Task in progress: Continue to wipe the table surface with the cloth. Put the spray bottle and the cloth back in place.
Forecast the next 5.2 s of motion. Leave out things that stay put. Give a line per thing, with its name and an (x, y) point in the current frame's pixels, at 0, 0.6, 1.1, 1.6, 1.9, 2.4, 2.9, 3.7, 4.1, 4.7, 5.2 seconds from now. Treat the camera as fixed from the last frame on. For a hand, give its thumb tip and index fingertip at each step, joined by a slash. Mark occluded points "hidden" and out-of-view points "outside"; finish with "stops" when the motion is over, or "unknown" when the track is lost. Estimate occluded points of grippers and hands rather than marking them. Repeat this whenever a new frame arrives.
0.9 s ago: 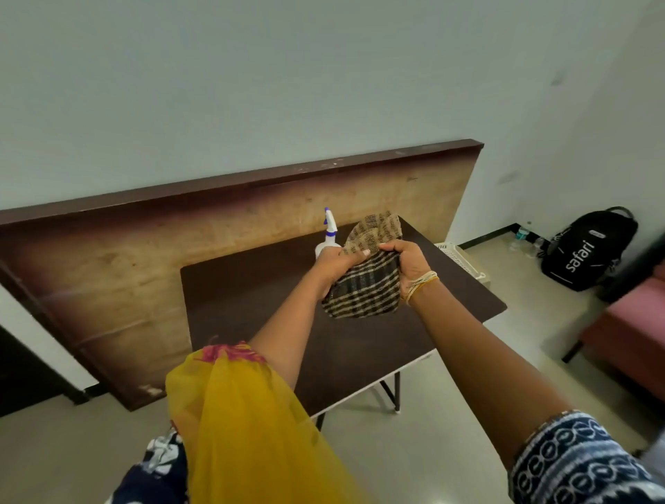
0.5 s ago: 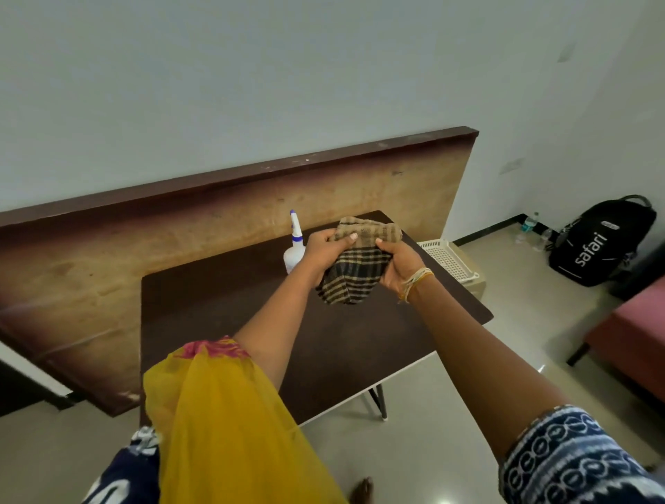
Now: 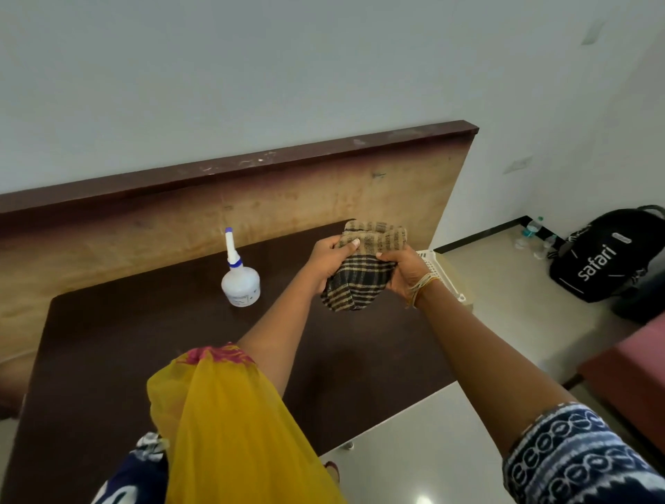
brown and black checked cloth: (364, 266) (427, 247) (425, 247) (356, 305) (340, 308) stops
white spray bottle with blue nozzle: (239, 275) (239, 275) (239, 275) (239, 275) (239, 275) (239, 275) (258, 271) (426, 220) (449, 223) (421, 258) (426, 257)
left hand: (360, 243)/(359, 242) (437, 243)/(423, 246) (436, 236)/(424, 230) (354, 294)/(336, 281) (331, 301)/(320, 288) (255, 293)/(250, 298) (264, 278)/(240, 276) (457, 225)/(429, 222) (480, 237)/(453, 225) (435, 271)/(419, 257) (439, 258)/(432, 247)
right hand: (376, 260)/(372, 242) (437, 222)/(429, 224) (429, 224)/(418, 226) (373, 290)/(356, 274) (354, 285)/(350, 271) (257, 272)/(257, 257) (249, 253)/(251, 253) (432, 194)/(429, 194) (459, 208)/(459, 202) (428, 247)/(428, 241) (443, 246)/(444, 241)

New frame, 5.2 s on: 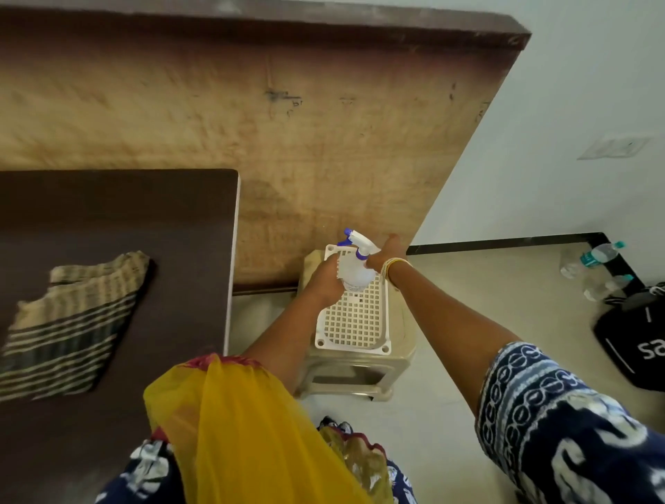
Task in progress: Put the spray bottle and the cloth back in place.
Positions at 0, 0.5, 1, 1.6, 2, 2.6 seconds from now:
brown and black checked cloth: (71, 330) (71, 330) (95, 319) (109, 316) (243, 307) (367, 317)
left hand: (341, 281)/(344, 257) (225, 281)/(228, 245) (48, 344)/(55, 305) (76, 326)/(72, 291) (228, 291)/(229, 288) (364, 304)/(349, 290)
right hand: (365, 261)/(376, 251) (264, 276)/(275, 261) (100, 332)/(140, 304) (60, 305)/(97, 294) (250, 299)/(241, 291) (378, 292)/(381, 290)

